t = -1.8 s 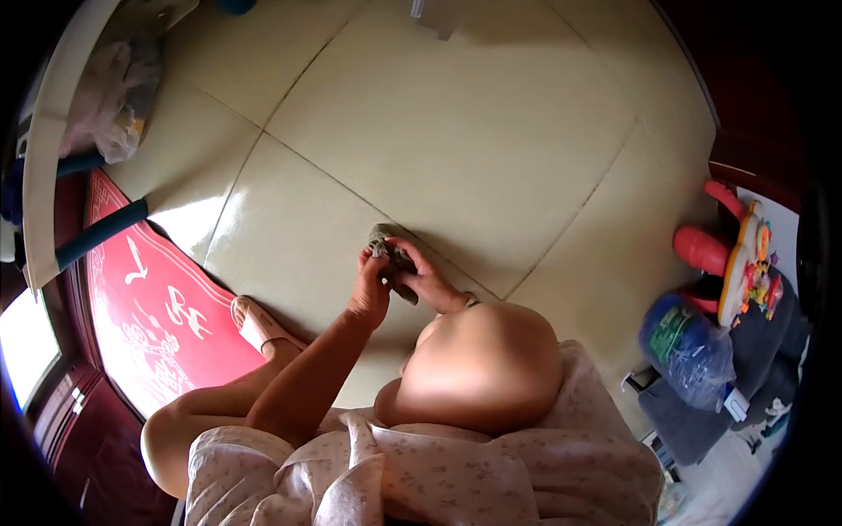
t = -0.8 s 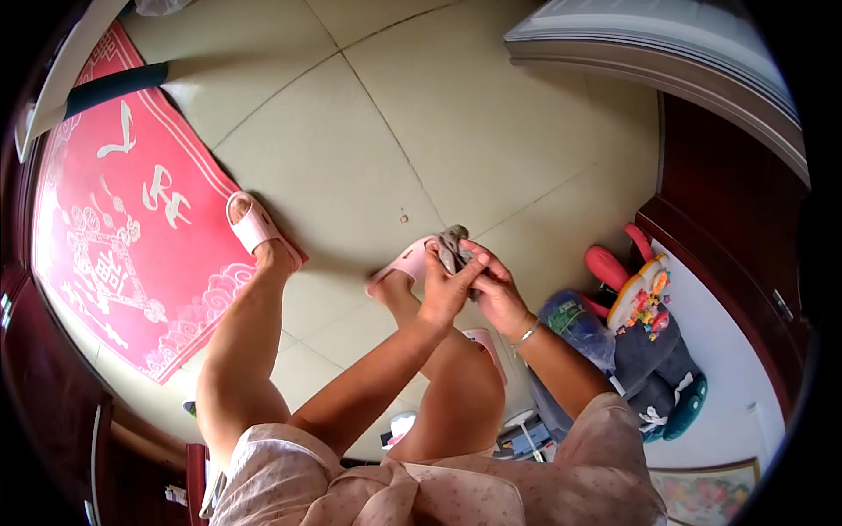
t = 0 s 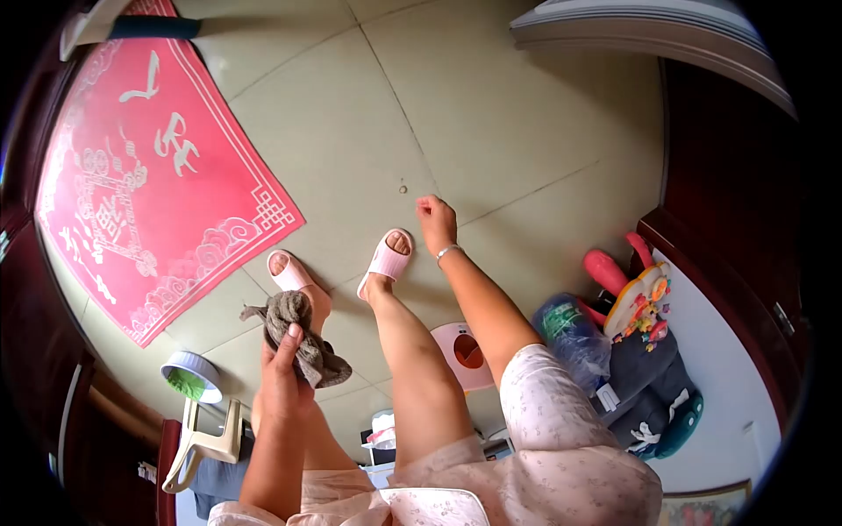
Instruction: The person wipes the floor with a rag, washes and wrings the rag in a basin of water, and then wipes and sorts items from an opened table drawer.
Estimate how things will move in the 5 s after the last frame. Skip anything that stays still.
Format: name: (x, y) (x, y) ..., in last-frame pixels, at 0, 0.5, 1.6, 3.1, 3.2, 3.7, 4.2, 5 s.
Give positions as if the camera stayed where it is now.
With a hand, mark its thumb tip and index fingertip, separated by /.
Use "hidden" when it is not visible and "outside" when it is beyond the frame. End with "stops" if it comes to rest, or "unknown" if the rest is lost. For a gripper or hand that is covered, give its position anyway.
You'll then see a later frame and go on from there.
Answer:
grey-brown striped rag: (297, 337) (309, 322) (201, 429) outside outside (407, 523) (412, 488) (407, 468)
left hand: (296, 326)/(294, 309) (302, 315)/(304, 307) (187, 428)/(190, 401) outside outside (409, 525)/(409, 518) (413, 490)/(414, 483) (410, 471)/(411, 465)
right hand: (417, 207)/(419, 201) (401, 188)/(406, 189) (280, 352)/(286, 345) (264, 524)/(264, 521) outside/(281, 524) (378, 519)/(378, 515) (397, 474)/(396, 473) (401, 470)/(404, 467)

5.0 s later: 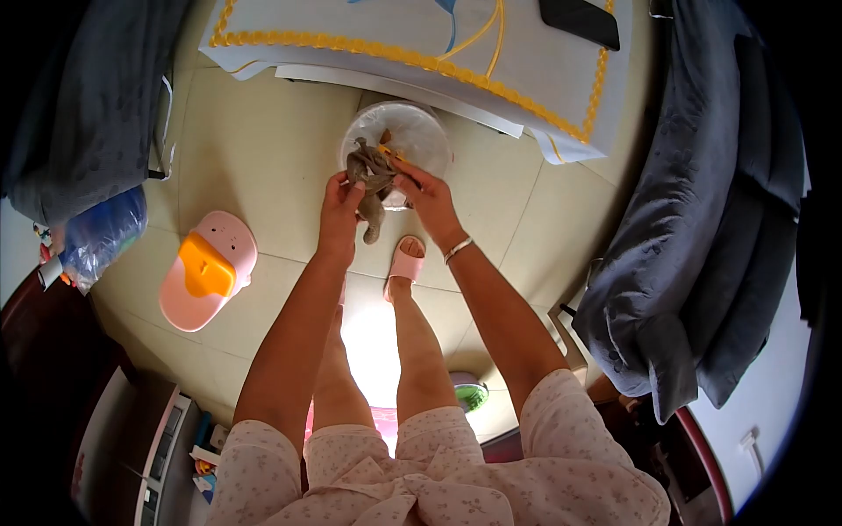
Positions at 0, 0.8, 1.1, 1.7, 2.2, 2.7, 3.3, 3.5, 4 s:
grey-brown striped rag: (371, 179) (380, 143) (368, 147) (358, 144) (308, 231) (238, 279) (234, 248) (214, 226) (215, 219)
left hand: (361, 182)/(355, 174) (349, 175)/(351, 164) (344, 202)/(349, 189) (349, 216)/(354, 205) (291, 256)/(303, 231) (217, 265)/(230, 259) (222, 233)/(231, 254) (207, 222)/(216, 231) (207, 217)/(218, 212)
right hand: (398, 183)/(395, 163) (428, 143)/(422, 135) (413, 142)/(409, 128) (389, 133)/(381, 133) (290, 294)/(294, 287) (294, 242)/(293, 237) (352, 119)/(356, 110) (356, 110)/(361, 104) (362, 99)/(364, 102)

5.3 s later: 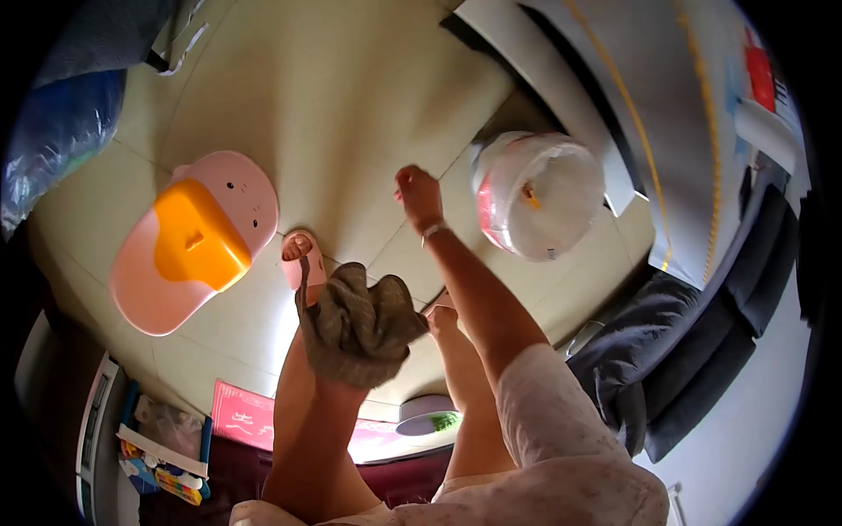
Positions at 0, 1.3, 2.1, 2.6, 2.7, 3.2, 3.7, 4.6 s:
grey-brown striped rag: (358, 323) (603, 505) (462, 513) (431, 486) (431, 472) (423, 417) (417, 397) (428, 422)
left hand: (318, 276)/(352, 316) outside/(658, 513) (496, 524)/(485, 519) (452, 486)/(453, 480) (453, 474)/(452, 468) (424, 424)/(435, 429) (421, 405)/(428, 409) (433, 422)/(430, 420)
right hand: (402, 177)/(400, 180) (653, 487)/(641, 479) outside (427, 512)/(428, 509) (424, 498)/(425, 494) (417, 432)/(426, 432) (415, 412)/(420, 409) (445, 445)/(439, 446)

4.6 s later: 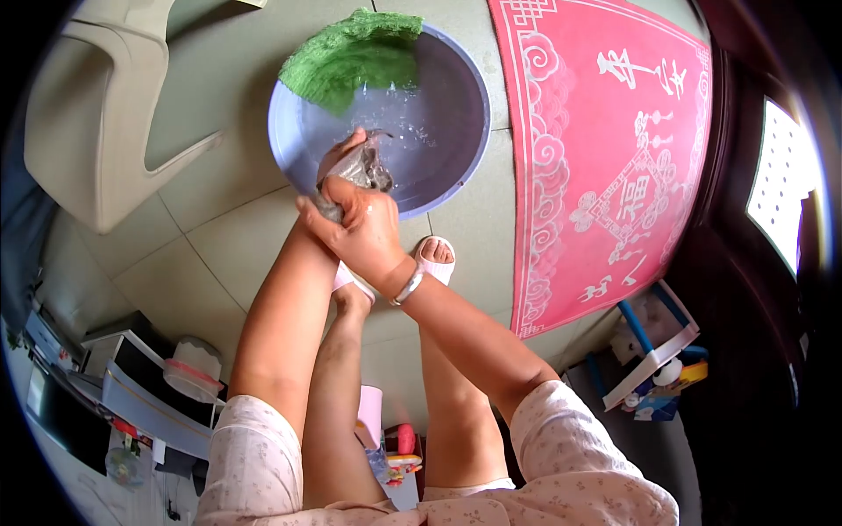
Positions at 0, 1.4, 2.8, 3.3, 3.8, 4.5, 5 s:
grey-brown striped rag: (355, 174) (354, 139) (349, 148) stops
left hand: (353, 146)/(364, 138) (342, 158)/(325, 144) outside (188, 479)/(187, 473) (186, 429)/(190, 429) (181, 439)/(179, 424) (221, 466)/(231, 438)
right hand: (310, 203)/(335, 206) (465, 181)/(464, 184) outside (205, 502)/(210, 493) (185, 465)/(192, 462) (183, 447)/(194, 443) (286, 481)/(283, 436)

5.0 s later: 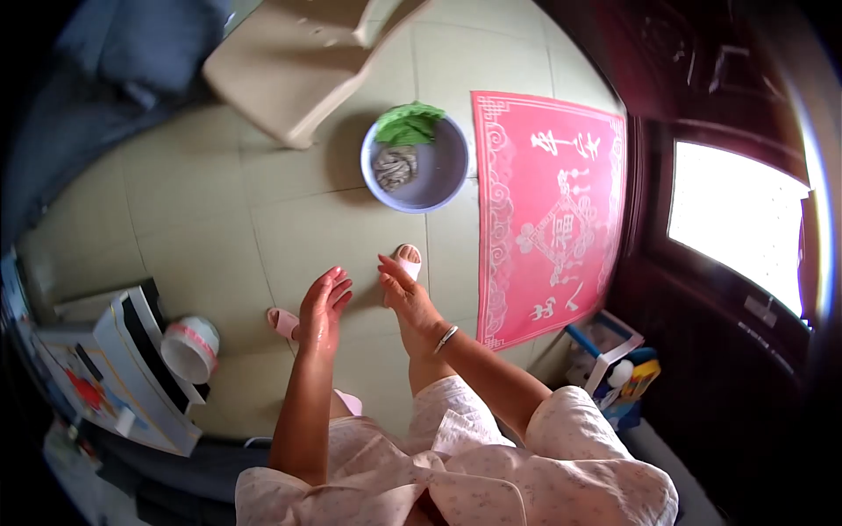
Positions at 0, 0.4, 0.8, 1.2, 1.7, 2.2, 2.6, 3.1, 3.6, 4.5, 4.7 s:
grey-brown striped rag: (395, 166) (395, 166) (400, 162) (402, 159) (405, 172) (410, 157) (420, 161) (414, 165) (424, 170) (404, 169) (399, 168)
left hand: (327, 280)/(335, 270) (419, 229)/(419, 224) (391, 211)/(392, 211) (388, 171)/(383, 172) (406, 161)/(409, 166) (405, 149)/(411, 159) (415, 151)/(411, 141) (421, 161)/(409, 147) (395, 154)/(390, 140) (398, 181)/(396, 176) (399, 185)/(400, 180)
right hand: (383, 277)/(380, 259) (431, 224)/(434, 204) (394, 176)/(395, 162) (396, 167)/(401, 165) (403, 175)/(416, 173) (419, 145)/(425, 152) (452, 164)/(448, 167) (431, 174)/(427, 172) (460, 186)/(460, 183) (418, 177)/(425, 178) (411, 175)/(414, 175)

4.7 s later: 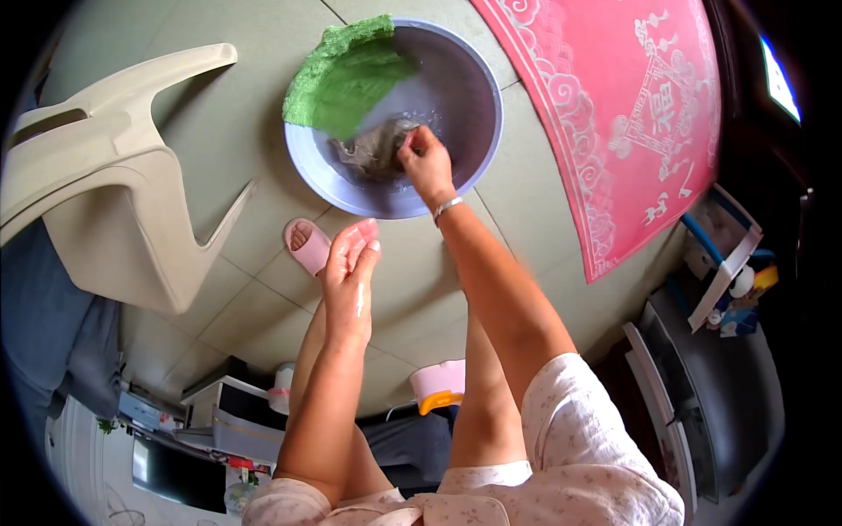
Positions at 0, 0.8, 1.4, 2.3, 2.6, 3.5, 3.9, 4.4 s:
grey-brown striped rag: (378, 147) (369, 156) (387, 191) (373, 151) (371, 147) (418, 206) (408, 228) (395, 204)
left hand: (373, 244)/(371, 224) (368, 244)/(357, 202) (362, 251)/(348, 243) (355, 247)/(345, 220) (347, 235)/(350, 218) (374, 184)/(412, 196) (389, 207)/(416, 208) (421, 225)/(417, 218)
right hand: (402, 151)/(408, 148) (378, 194)/(379, 172) (446, 207)/(438, 189) (395, 170)/(386, 159) (385, 175)/(390, 162) (443, 141)/(436, 141) (387, 178)/(393, 172) (367, 174)/(386, 175)

